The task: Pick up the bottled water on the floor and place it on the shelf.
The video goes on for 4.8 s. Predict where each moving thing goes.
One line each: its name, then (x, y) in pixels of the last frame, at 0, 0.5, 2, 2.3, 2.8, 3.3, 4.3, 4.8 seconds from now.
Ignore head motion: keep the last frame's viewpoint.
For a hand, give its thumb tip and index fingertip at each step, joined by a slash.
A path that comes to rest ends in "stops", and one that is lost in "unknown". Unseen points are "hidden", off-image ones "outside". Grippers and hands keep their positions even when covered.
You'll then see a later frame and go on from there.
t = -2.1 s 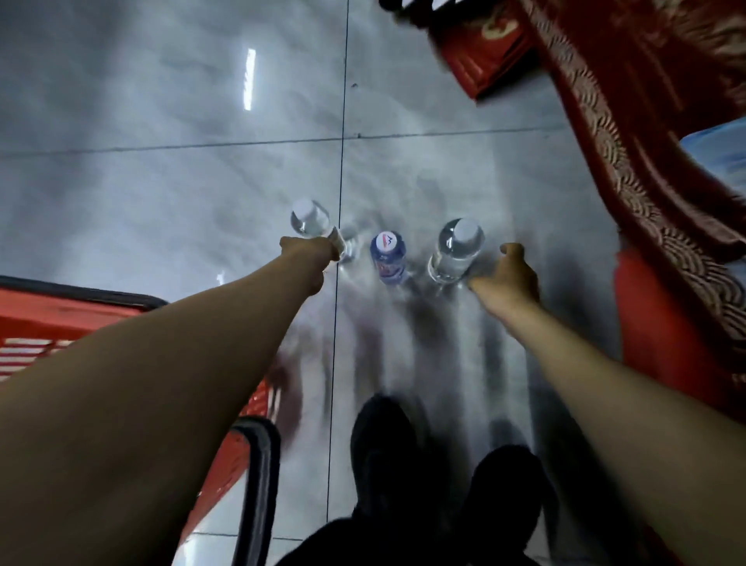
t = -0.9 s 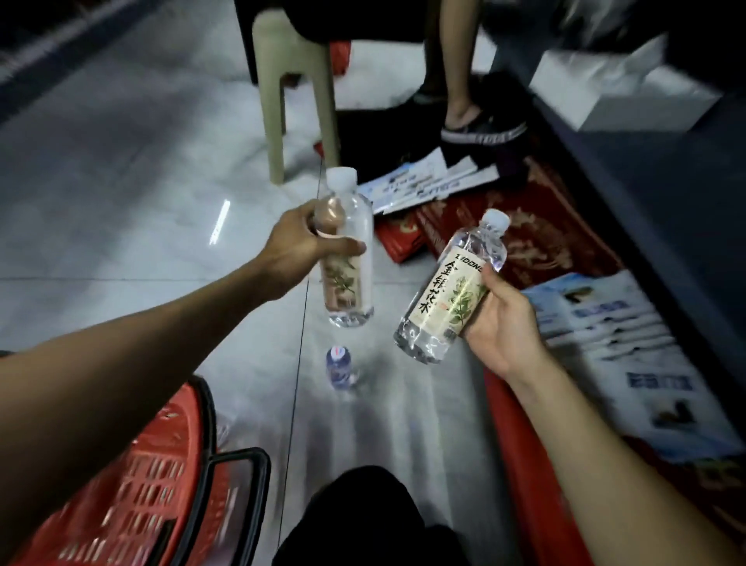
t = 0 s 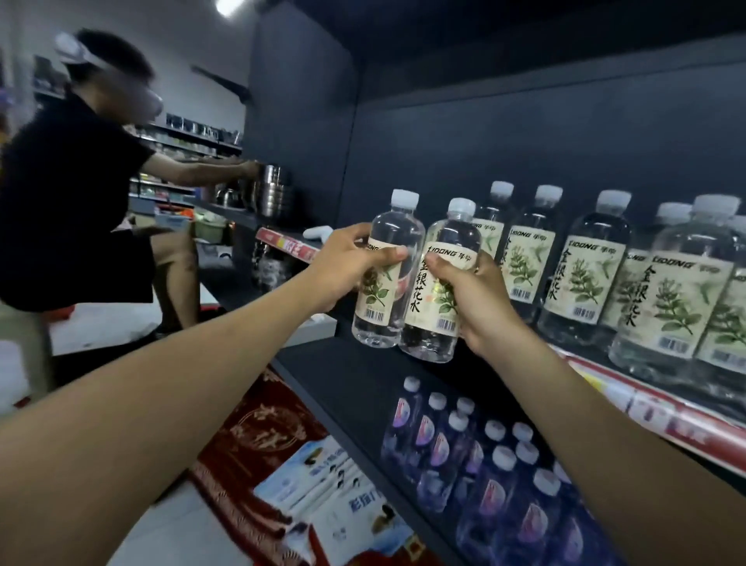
clear bottle with cream floral label: (387, 271) (392, 220) (407, 238) stops
clear bottle with cream floral label: (442, 282) (429, 231) hidden hidden hidden hidden hidden hidden
left hand: (406, 252)/(399, 238) (402, 208)/(398, 201) (242, 372)/(239, 331) (38, 545)/(27, 506) outside outside outside outside
right hand: (414, 248)/(445, 243) (408, 215)/(438, 203) (279, 373)/(289, 333) (149, 539)/(159, 484) outside outside outside outside

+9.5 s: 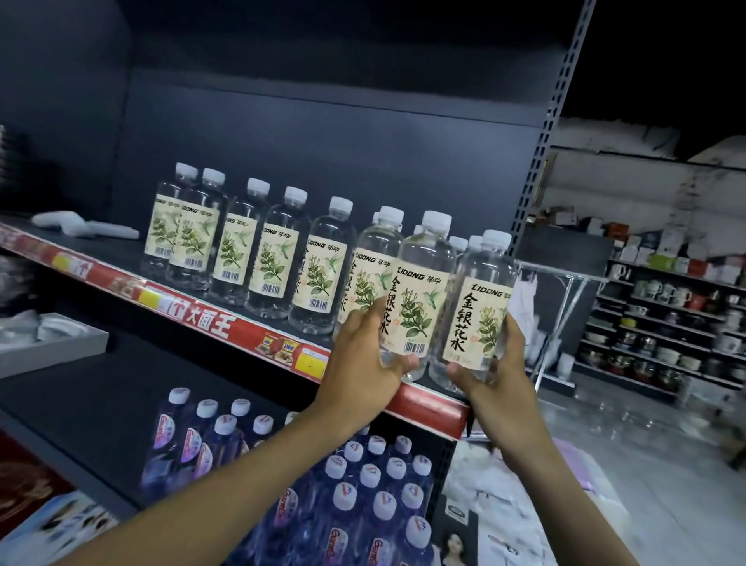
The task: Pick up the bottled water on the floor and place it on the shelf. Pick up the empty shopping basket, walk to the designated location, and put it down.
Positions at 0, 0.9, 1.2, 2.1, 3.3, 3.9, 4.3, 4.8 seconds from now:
left hand: (421, 353)/(381, 285) (414, 358)/(388, 291) (409, 362)/(389, 303) unknown

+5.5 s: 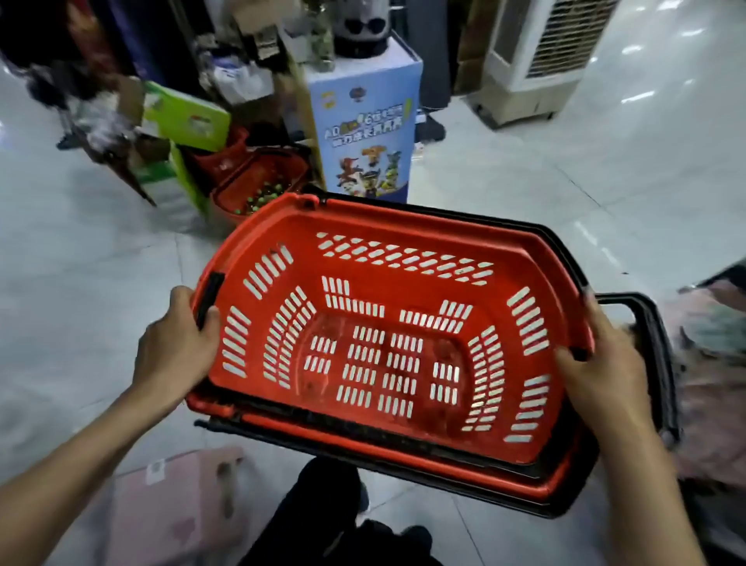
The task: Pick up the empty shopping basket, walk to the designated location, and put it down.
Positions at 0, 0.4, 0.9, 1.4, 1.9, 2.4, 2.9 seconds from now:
left hand: (215, 303)/(197, 304) (129, 224)/(113, 233) (43, 156)/(33, 167) outside outside outside outside
right hand: (554, 349)/(587, 290) (382, 196)/(397, 151) (253, 104)/(255, 76) (61, 48)/(49, 25) outside outside outside

